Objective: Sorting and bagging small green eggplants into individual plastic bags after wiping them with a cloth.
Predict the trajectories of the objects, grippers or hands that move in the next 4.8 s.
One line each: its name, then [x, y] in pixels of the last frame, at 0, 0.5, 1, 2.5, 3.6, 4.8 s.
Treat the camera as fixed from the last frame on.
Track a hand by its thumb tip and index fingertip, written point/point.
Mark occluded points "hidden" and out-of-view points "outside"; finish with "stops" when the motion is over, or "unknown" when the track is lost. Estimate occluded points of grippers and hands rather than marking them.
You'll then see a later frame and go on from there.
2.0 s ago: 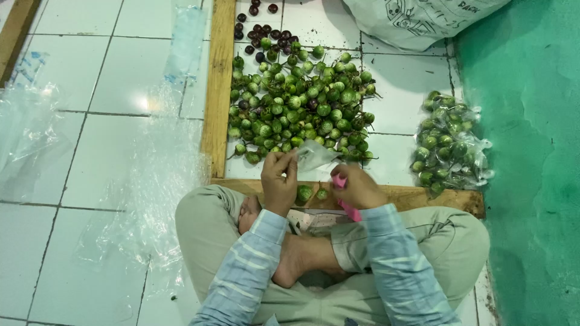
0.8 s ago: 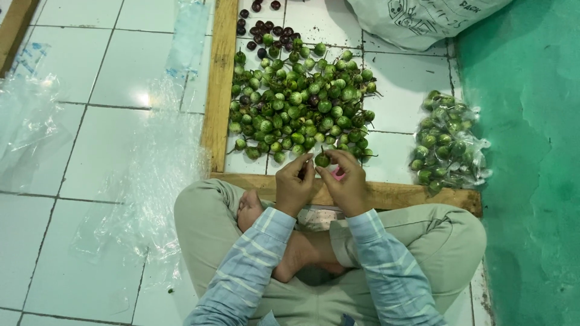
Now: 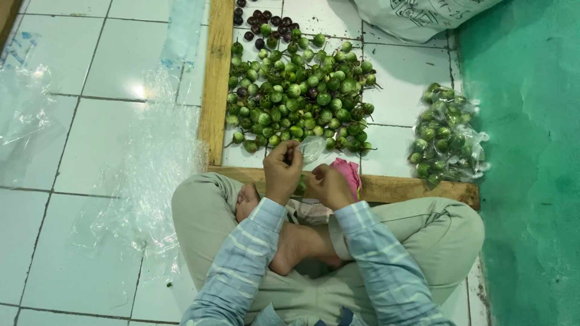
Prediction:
small clear plastic bag: [311, 150] [310, 152] [306, 150] [320, 154] [310, 159] [301, 159]
small green eggplant: [301, 187] [306, 184] [317, 184] hidden hidden hidden
left hand: [294, 149]/[300, 147] [291, 150]/[297, 147] [288, 145]/[295, 147] [310, 143]/[316, 146] [302, 143]/[306, 144] [291, 136]/[296, 140]
right hand: [309, 183]/[312, 177] [305, 195]/[305, 178] [322, 189]/[312, 176] [332, 154]/[334, 147] [297, 201]/[294, 181] [313, 164]/[314, 154]

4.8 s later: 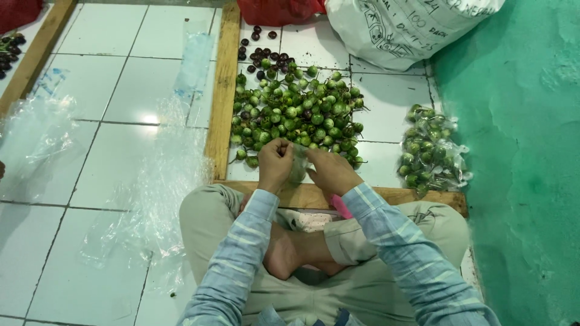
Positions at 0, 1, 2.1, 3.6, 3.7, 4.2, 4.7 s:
small clear plastic bag: [297, 166] [325, 185] [313, 208] [309, 158] [307, 159] [312, 155] [322, 154]
left hand: [288, 146]/[293, 149] [324, 188]/[335, 159] [323, 193]/[326, 202] [304, 156]/[308, 148] [303, 157]/[308, 152] [312, 153]/[314, 148] [318, 148]/[323, 146]
right hand: [308, 169]/[309, 161] [327, 175]/[336, 186] [328, 186]/[325, 196] [310, 166]/[306, 145] [310, 164]/[305, 144] [315, 153]/[316, 132] [333, 143]/[331, 136]

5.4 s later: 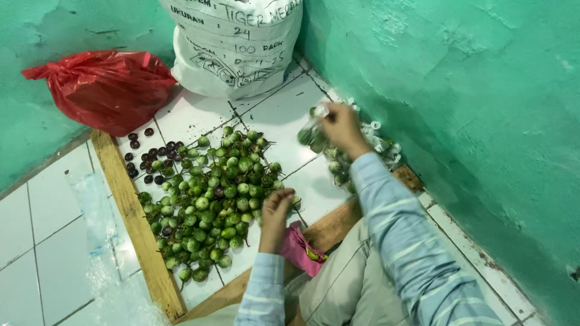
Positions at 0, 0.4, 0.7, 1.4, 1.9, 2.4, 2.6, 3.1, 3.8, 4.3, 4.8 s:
small clear plastic bag: [314, 130] [360, 127] [356, 123] [346, 127] stops
pink cloth: [301, 249] [301, 249] [301, 249] [301, 249] [278, 259] [254, 269] [252, 273] [254, 257] [260, 217] [229, 258] [246, 233]
left hand: [293, 198]/[293, 191] [336, 140]/[325, 135] [349, 140]/[342, 139] [261, 253]/[261, 242] [263, 283]/[261, 272] [249, 275]/[251, 271] [242, 277]/[243, 275] [239, 273]/[243, 277] [232, 254]/[226, 259] [252, 255]/[242, 247] [237, 257]/[222, 249]
right hand: [317, 119]/[316, 110] [362, 118]/[365, 120] [354, 119]/[364, 123] [282, 179]/[290, 164] [281, 249]/[279, 241] [248, 278]/[250, 239] [242, 276]/[253, 244] [250, 245]/[247, 237] [256, 215]/[257, 205] [223, 258]/[226, 247] [254, 214]/[245, 222]

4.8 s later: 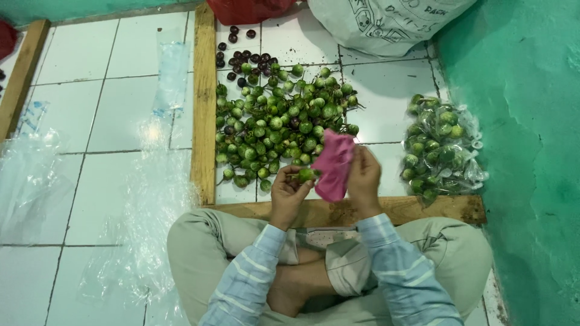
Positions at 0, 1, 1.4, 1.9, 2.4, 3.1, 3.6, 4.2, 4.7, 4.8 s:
pink cloth: [333, 165] [330, 168] [320, 186] [320, 189] [306, 188] [314, 184] [349, 166] [357, 165] stops
small green eggplant: [306, 175] [313, 167] [311, 176] [309, 186] [306, 189] [302, 192] [304, 204] stops
left hand: [312, 180]/[301, 167] [302, 172]/[306, 173] [311, 184]/[315, 187] [306, 175]/[311, 181] [299, 185]/[302, 178] [316, 200]/[309, 189] [312, 207]/[300, 204] [315, 207]/[300, 204] [297, 180]/[288, 171] [296, 181]/[289, 172]
right hand: [357, 152]/[342, 155] [351, 144]/[324, 166] [324, 163]/[318, 182] [323, 165]/[321, 184] [299, 180]/[309, 182] [307, 175]/[311, 177] [357, 145]/[355, 149] stops

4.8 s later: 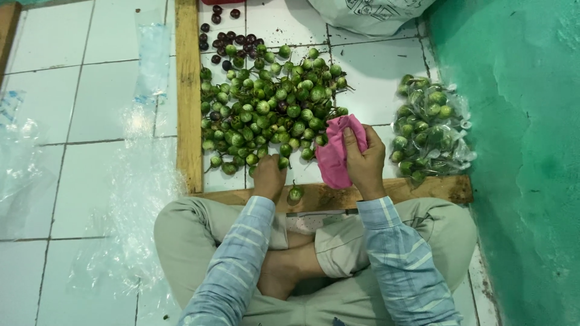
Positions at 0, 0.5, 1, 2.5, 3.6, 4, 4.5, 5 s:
pink cloth: [339, 150] [300, 146] [305, 168] [305, 162] [310, 165] [326, 154] [341, 145] [355, 140]
small green eggplant: [283, 163] [286, 161] [291, 159] [292, 169] [281, 170] [279, 194] [281, 193] [283, 197]
left hand: [284, 169]/[277, 161] [309, 164]/[302, 151] [298, 165]/[295, 151] [299, 175]/[290, 161] [285, 174]/[282, 160] [279, 200]/[276, 191] [286, 196]/[277, 188] [256, 174]/[244, 174]
right hand: [346, 129]/[344, 131] [301, 152]/[299, 134] [296, 141]/[299, 157] [304, 148]/[306, 163] [311, 152]/[313, 162] [333, 140]/[332, 150] [348, 132]/[347, 143] [363, 123]/[361, 139]

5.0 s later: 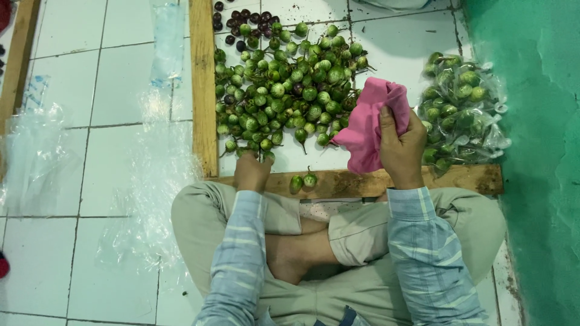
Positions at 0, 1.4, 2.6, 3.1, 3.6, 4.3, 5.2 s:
pink cloth: [372, 124] [322, 151] [312, 137] [329, 135] [307, 142] [308, 139] [306, 156]
small green eggplant: [268, 157] [308, 148] hidden [304, 153] hidden hidden hidden
left hand: [269, 158]/[258, 158] [305, 148]/[306, 132] [310, 159]/[309, 138] [318, 160]/[305, 131] [310, 162]/[305, 139] [304, 150]/[304, 142] [301, 147]/[303, 149]
right hand: [383, 105]/[380, 123] [323, 131]/[322, 149] [290, 156]/[298, 143] [319, 133]/[323, 131] [307, 143]/[303, 141] [307, 137]/[290, 144] [302, 157]/[303, 144]

